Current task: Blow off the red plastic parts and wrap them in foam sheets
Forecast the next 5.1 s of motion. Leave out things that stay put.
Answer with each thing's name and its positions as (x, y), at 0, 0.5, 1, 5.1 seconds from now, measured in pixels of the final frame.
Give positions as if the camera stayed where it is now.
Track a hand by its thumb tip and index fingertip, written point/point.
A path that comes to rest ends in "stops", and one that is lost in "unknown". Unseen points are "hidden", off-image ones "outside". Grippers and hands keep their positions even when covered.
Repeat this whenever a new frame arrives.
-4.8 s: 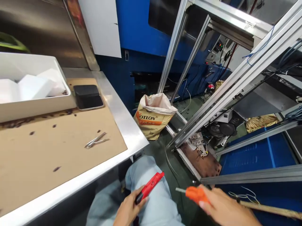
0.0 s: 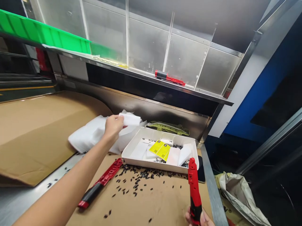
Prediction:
red plastic part with black grip: hidden (209, 182) (211, 191) hidden
white foam sheet: (130, 119) (189, 146) (195, 155) hidden
left hand: (130, 114)/(130, 115) (189, 150)/(190, 150) (191, 156)/(194, 155) unknown

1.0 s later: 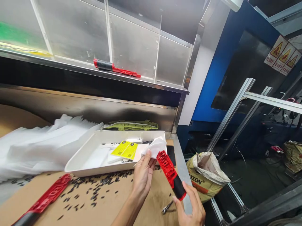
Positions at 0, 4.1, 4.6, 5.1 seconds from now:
red plastic part with black grip: (45, 200) hidden hidden outside
right hand: (177, 192)/(183, 184) outside outside unknown

